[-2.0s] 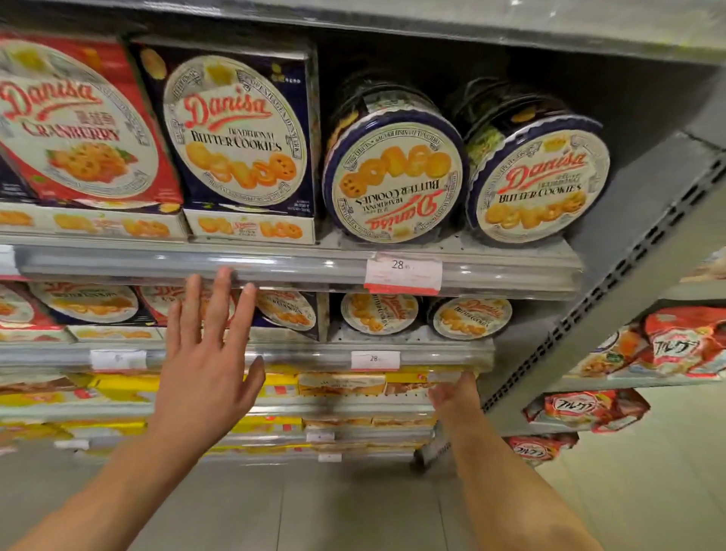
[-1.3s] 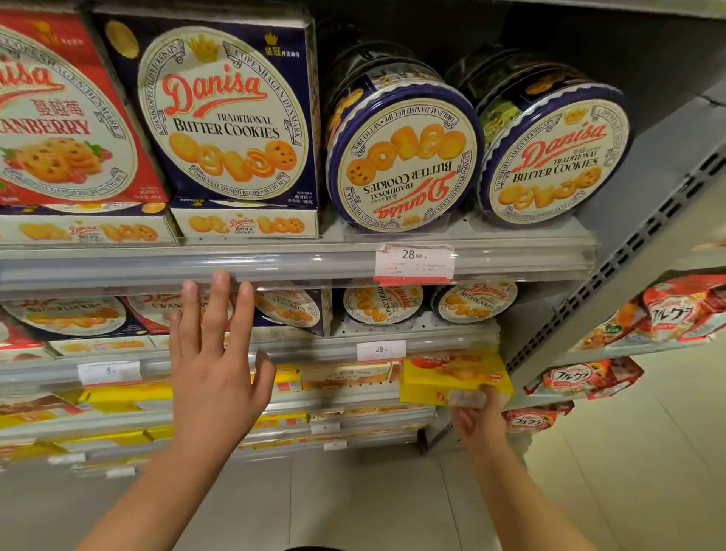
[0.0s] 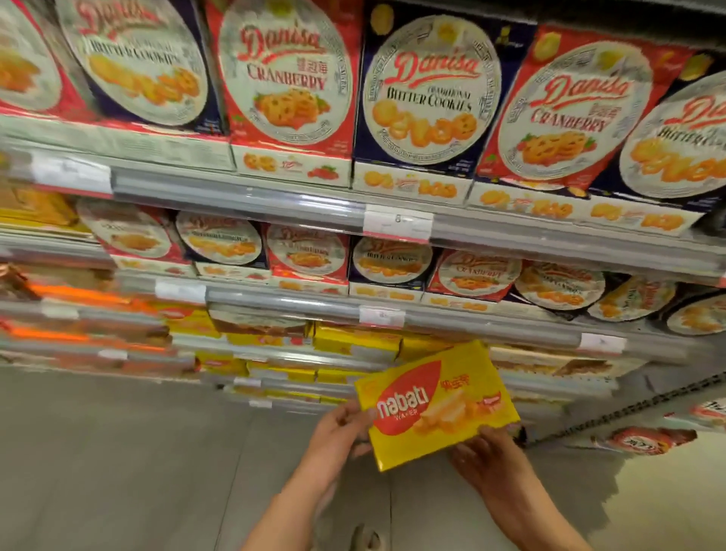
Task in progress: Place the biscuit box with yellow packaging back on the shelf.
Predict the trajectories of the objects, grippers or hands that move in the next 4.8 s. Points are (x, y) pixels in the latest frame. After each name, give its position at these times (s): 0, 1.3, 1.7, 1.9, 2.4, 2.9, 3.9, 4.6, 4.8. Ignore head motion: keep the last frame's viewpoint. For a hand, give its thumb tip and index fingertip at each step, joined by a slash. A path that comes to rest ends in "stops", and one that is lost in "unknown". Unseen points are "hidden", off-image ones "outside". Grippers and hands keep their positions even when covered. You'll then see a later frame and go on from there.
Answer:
yellow Nabati wafer box: (437, 404) (213, 378) (220, 371) (221, 370) (215, 389) (212, 403) (229, 352) (248, 336) (251, 330)
cream and brown Lila wafer box: (259, 325) (259, 325) (271, 339) (273, 335) (265, 352) (299, 370) (263, 408) (272, 374) (275, 371)
left hand: (384, 417)/(376, 420) (206, 372)/(212, 328) (210, 362)/(216, 321) (207, 368)/(215, 331) (179, 378)/(189, 346) (175, 403)/(190, 363) (181, 364)/(182, 330) (206, 337)/(197, 309) (215, 327)/(210, 307)
right hand: (467, 423)/(458, 422) (280, 339)/(301, 332) (283, 332)/(290, 321) (282, 336)/(298, 334) (278, 368)/(288, 344) (293, 367)/(309, 342) (249, 389)/(266, 371) (263, 358)/(281, 339) (263, 355)/(285, 336)

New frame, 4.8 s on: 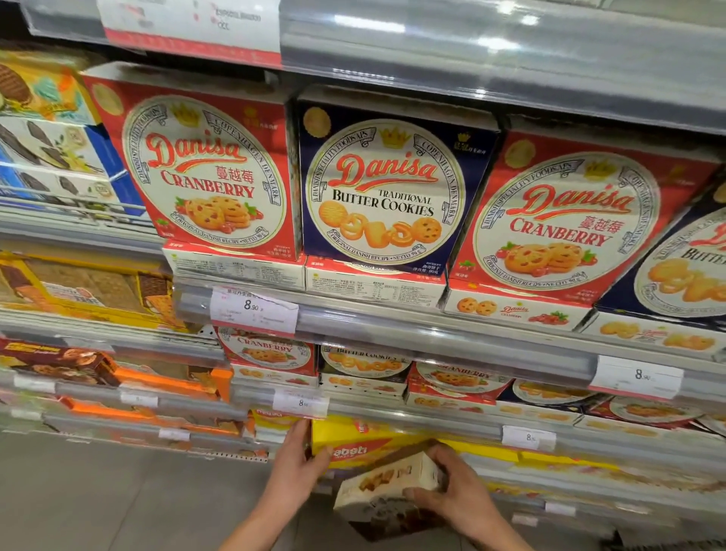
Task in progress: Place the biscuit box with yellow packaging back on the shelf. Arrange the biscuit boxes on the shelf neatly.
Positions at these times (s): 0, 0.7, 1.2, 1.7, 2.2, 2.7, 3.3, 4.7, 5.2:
cream and brown Lila wafer box: (391, 495) (391, 478) (394, 474) (428, 486) (465, 537) outside outside outside outside
left hand: (335, 449)/(323, 418) (336, 431)/(327, 425) (347, 444)/(337, 431) (350, 488)/(342, 471) (417, 538)/outside outside outside outside outside
right hand: (404, 495)/(416, 462) (409, 475)/(417, 453) (404, 468)/(411, 451) (444, 483)/(454, 462) (501, 521)/(520, 522) outside outside outside outside

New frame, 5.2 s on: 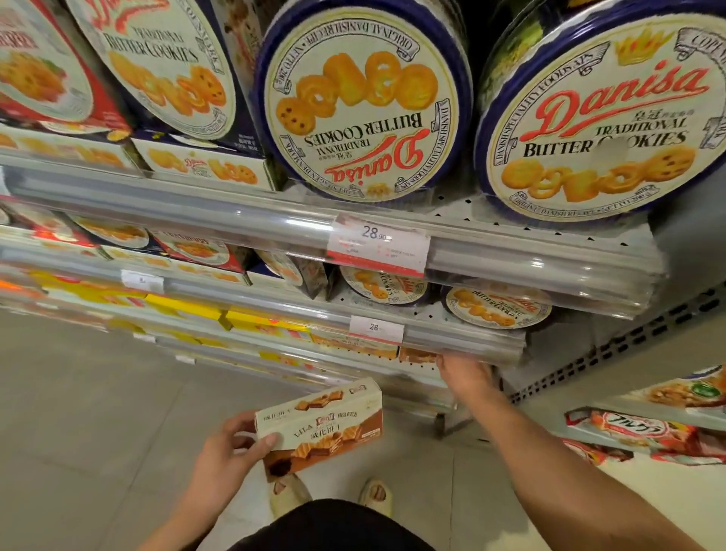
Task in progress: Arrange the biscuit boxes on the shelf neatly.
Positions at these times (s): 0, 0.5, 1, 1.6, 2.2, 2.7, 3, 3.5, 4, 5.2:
cream and brown Lila wafer box: (321, 428) (317, 424) (371, 415) (449, 378) (455, 361) (454, 369) (451, 369) (461, 367) (421, 358) (421, 358)
cream and brown Lila wafer box: (429, 358) (430, 363) (442, 373) stops
left hand: (281, 436)/(268, 419) (275, 432)/(263, 414) (331, 415)/(324, 393) (402, 356)/(400, 350) (396, 372)/(406, 347) (412, 381)/(411, 347) (407, 377)/(406, 348) (344, 428)/(360, 407) (225, 380)/(224, 341) (174, 341)/(157, 281)
right hand: (444, 358)/(445, 366) (443, 359)/(444, 364) (434, 400)/(431, 391) (500, 398)/(503, 377) (495, 385)/(509, 360) (486, 380)/(513, 357) (486, 385)/(504, 366) (397, 395)/(402, 344) (370, 393)/(391, 334) (324, 357)/(366, 329)

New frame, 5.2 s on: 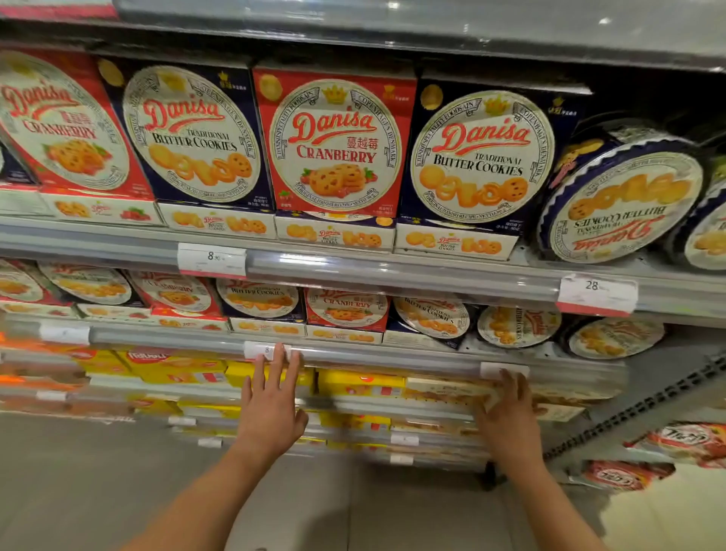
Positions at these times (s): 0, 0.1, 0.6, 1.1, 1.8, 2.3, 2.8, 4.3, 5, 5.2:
red Danisa cranberry box: (346, 315) (346, 315) (346, 315) (346, 315) (346, 315) (346, 315) (345, 312) (323, 388) (252, 376) (240, 387)
left hand: (306, 409)/(291, 349) (306, 410)/(292, 348) (277, 410)/(283, 350) (280, 419)/(281, 353) (284, 429)/(287, 357) (286, 418)/(289, 355) (280, 421)/(288, 357) (174, 325)/(148, 280) (63, 310)/(44, 272) (54, 308)/(35, 270)
right hand: (473, 404)/(504, 372) (466, 398)/(490, 364) (450, 311)/(482, 311) (465, 311)/(479, 309) (476, 312)/(479, 312) (475, 312)/(490, 306) (360, 314)/(372, 283) (322, 408)/(332, 370) (228, 395)/(244, 355) (212, 408)/(229, 368)

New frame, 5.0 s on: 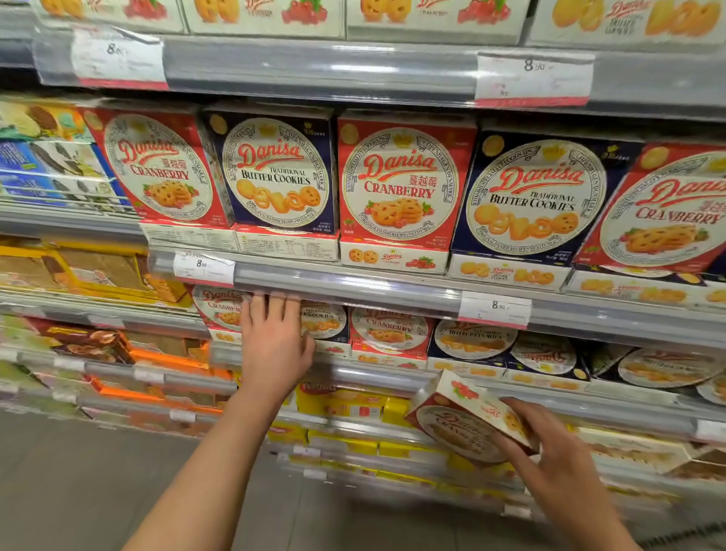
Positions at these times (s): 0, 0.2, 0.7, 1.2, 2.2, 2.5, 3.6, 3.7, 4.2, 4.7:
red Danisa cranberry box: (471, 420) (458, 431) (453, 438) (428, 439) (293, 458) (284, 454) (240, 457) (243, 457) (268, 459) (281, 457)
blue Danisa butter cookies box: (318, 325) (315, 327) (308, 320) (301, 360) (248, 403) (236, 405) (191, 411) (194, 410) (228, 410) (242, 409)
left hand: (303, 345)/(289, 309) (294, 343)/(282, 306) (284, 358)/(283, 307) (282, 373)/(273, 342) (254, 452)/(268, 389) (245, 458)/(263, 400) (213, 456)/(215, 408) (219, 456)/(218, 407) (246, 460)/(248, 412) (261, 455)/(264, 406)
right hand: (493, 444)/(497, 402) (478, 456)/(483, 415) (480, 453)/(479, 410) (441, 459)/(443, 420) (279, 433)/(282, 405) (269, 426)/(273, 398) (292, 365)/(301, 327) (291, 366)/(300, 327) (371, 344)/(375, 315) (409, 339)/(407, 329)

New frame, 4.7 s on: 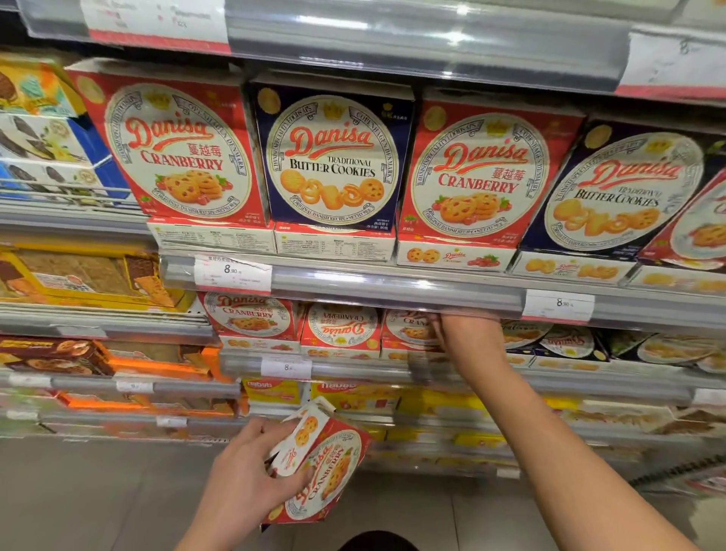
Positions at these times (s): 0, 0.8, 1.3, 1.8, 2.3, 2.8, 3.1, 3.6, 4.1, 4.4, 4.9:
red Danisa cranberry box: (321, 468) (318, 469) (325, 467) (335, 469) (347, 396) (345, 337) (342, 330) stops
blue Danisa butter cookies box: (290, 429) (287, 428) (297, 427) (301, 454) (257, 448) (242, 457) (239, 459) (234, 452) (244, 454) (251, 458) (278, 456)
left hand: (315, 476)/(306, 420) (315, 477)/(304, 424) (322, 471)/(311, 421) (334, 484)/(328, 420) (243, 449)/(248, 414) (230, 457)/(233, 423) (229, 458)/(232, 424) (226, 452)/(228, 418) (234, 452)/(237, 416) (243, 456)/(246, 418) (273, 450)/(277, 420)
right hand: (448, 336)/(448, 327) (453, 319)/(458, 311) (412, 387)/(402, 364) (341, 463)/(334, 402) (365, 399)/(366, 356) (361, 349)/(382, 319) (357, 339)/(379, 316) (356, 321)/(380, 311) (368, 320)/(383, 330) (370, 328)/(388, 325) (416, 328)/(426, 329)

